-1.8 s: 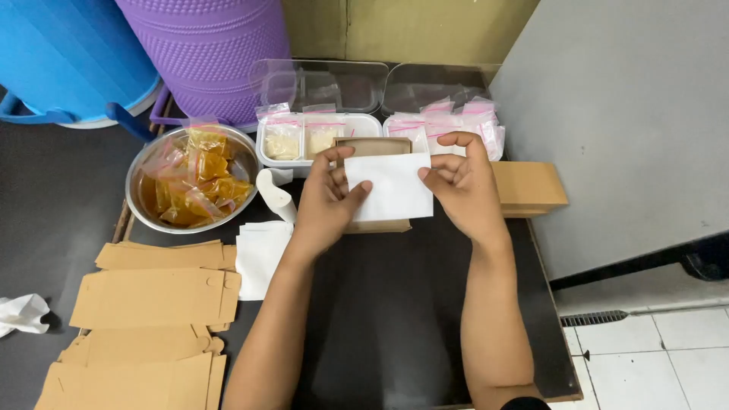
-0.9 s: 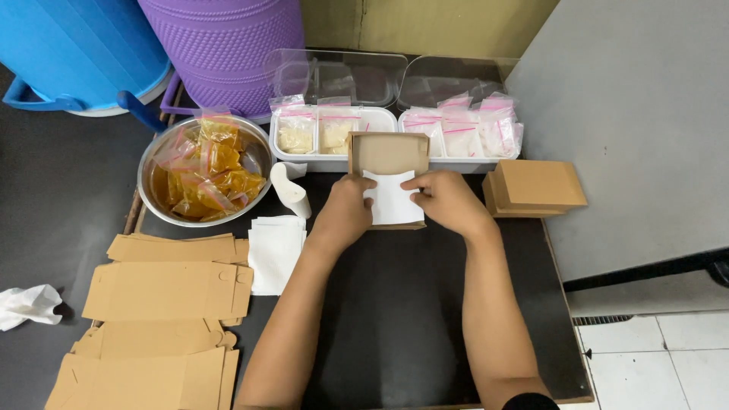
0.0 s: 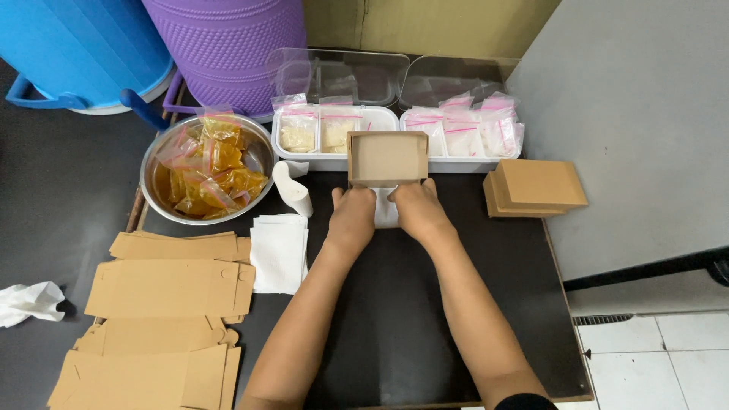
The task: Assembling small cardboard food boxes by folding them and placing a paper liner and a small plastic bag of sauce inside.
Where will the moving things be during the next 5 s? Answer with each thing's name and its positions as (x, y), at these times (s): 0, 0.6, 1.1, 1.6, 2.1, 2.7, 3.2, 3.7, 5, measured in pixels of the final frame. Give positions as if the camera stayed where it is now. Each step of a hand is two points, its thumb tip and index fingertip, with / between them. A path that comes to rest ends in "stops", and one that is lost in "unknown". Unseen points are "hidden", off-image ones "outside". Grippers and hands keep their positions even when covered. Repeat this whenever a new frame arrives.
left hand: (354, 216)/(366, 214) (388, 228)/(380, 228) (382, 239)/(372, 231) (371, 234)/(370, 231) (388, 238)/(374, 220) (395, 241)/(379, 211) (297, 196)/(288, 156) (216, 195)/(210, 175) (416, 189)/(417, 185)
right hand: (413, 212)/(401, 208) (410, 200)/(401, 196) (397, 215)/(387, 201) (403, 222)/(388, 206) (408, 221)/(386, 205) (405, 215)/(384, 198) (312, 215)/(317, 227) (227, 204)/(231, 200) (421, 186)/(423, 183)

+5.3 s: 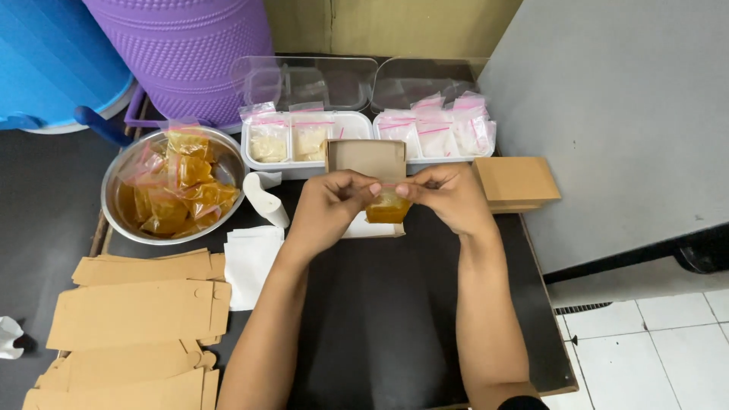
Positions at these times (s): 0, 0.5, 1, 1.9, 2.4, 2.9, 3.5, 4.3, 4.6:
bag of orange sauce: (387, 203) (381, 180) (379, 187) (354, 214) (350, 221) stops
left hand: (378, 188)/(382, 183) (374, 197)/(361, 168) (370, 187)/(367, 168) (331, 208)/(337, 202) (327, 212)/(334, 207) (328, 206)/(338, 200) (328, 199)/(329, 194) (304, 124)/(310, 123) (306, 127)/(303, 107)
right hand: (395, 188)/(401, 187) (381, 173)/(381, 173) (379, 179)/(379, 176) (356, 204)/(353, 209) (356, 209)/(351, 209) (361, 200)/(355, 195) (348, 194)/(351, 206) (328, 126)/(322, 119) (317, 103)/(319, 104)

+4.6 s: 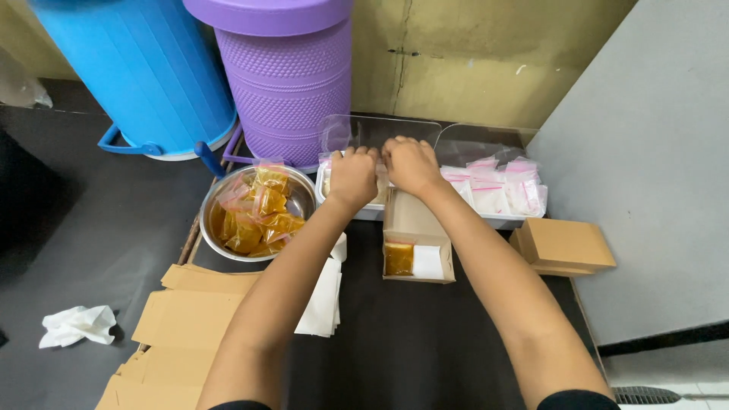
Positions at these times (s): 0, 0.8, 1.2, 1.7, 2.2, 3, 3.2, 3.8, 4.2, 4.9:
bag of cream-colored powder: hidden (423, 221) (436, 227) (444, 236) (427, 264) (423, 264) (423, 264) (430, 266) (428, 272) (428, 272)
left hand: (373, 177)/(373, 160) (436, 221)/(430, 205) (438, 239)/(429, 213) (432, 236)/(437, 221) (416, 255)/(422, 250) (407, 249)/(411, 246) (414, 252)/(414, 243) (426, 262)/(422, 252) (491, 229)/(488, 223) (485, 194)/(491, 180)
right hand: (387, 158)/(387, 159) (437, 216)/(440, 197) (447, 230)/(452, 211) (445, 248)/(449, 216) (445, 259)/(437, 255) (436, 246)/(431, 243) (434, 247)/(429, 244) (435, 239)/(436, 241) (508, 201)/(507, 214) (497, 204)/(515, 190)

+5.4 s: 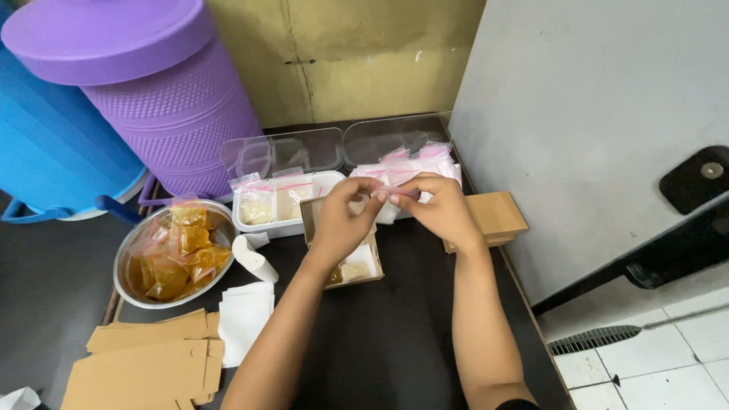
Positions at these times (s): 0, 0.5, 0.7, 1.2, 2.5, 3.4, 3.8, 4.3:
small brown cardboard box: (345, 253) (345, 253) (345, 253) (345, 253) (345, 253) (345, 253) (331, 241) (333, 242)
bag of white powder: (391, 204) (354, 248) (351, 241) (346, 225) (357, 262) (353, 263) (347, 259) (347, 259)
left hand: (384, 197)/(382, 188) (345, 233)/(349, 234) (341, 231)/(344, 232) (350, 251)/(344, 234) (347, 269)/(347, 253) (333, 253)/(335, 246) (304, 224)/(283, 205) (297, 246)/(285, 199)
right hand: (391, 200)/(390, 192) (355, 235)/(354, 236) (354, 237)/(357, 236) (358, 252)/(368, 246) (364, 256)/(360, 252) (355, 246)/(354, 244) (376, 204)/(369, 187) (368, 220)/(361, 194)

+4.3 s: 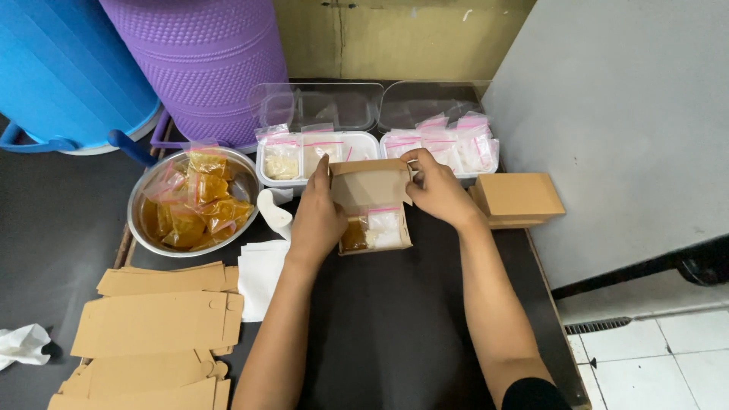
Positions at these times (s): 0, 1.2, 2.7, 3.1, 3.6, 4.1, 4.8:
small brown cardboard box: (372, 207) (386, 234) (415, 246) stops
left hand: (332, 207)/(324, 156) (402, 279)/(398, 267) (380, 266)/(379, 263) (384, 267)/(384, 263) (376, 265)/(372, 263) (380, 262)/(380, 237) (379, 255)/(386, 249)
right hand: (409, 188)/(404, 159) (421, 261)/(412, 239) (397, 262)/(398, 246) (395, 262)/(398, 244) (391, 264)/(391, 247) (446, 247)/(453, 230) (434, 247)/(436, 255)

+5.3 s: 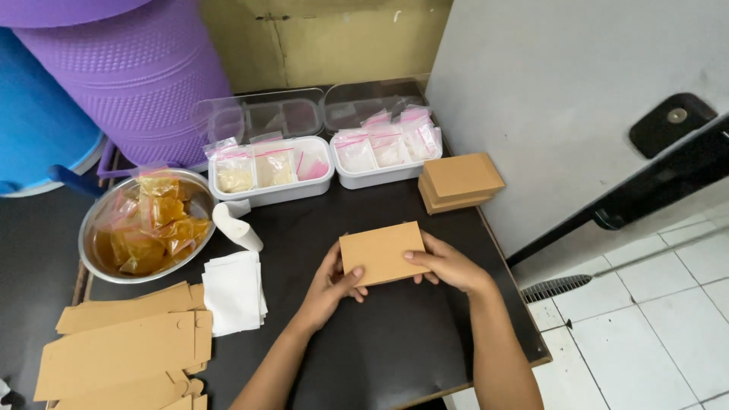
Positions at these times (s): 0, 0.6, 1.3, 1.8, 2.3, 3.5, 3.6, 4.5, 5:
small brown cardboard box: (384, 254) (463, 235) (466, 223) stops
flat cardboard box blank: hidden hidden hidden hidden hidden outside outside outside (92, 285)
left hand: (363, 269)/(348, 237) (470, 255)/(429, 221) (455, 253)/(442, 247) (454, 251)/(445, 251) (367, 284)/(369, 264) outside outside outside outside
right hand: (404, 254)/(404, 232) (489, 232)/(494, 236) (480, 241)/(485, 228) (475, 229)/(476, 220) (356, 276)/(346, 273) (177, 401)/(173, 387) (180, 404)/(171, 386) outside (236, 279)/(229, 261)

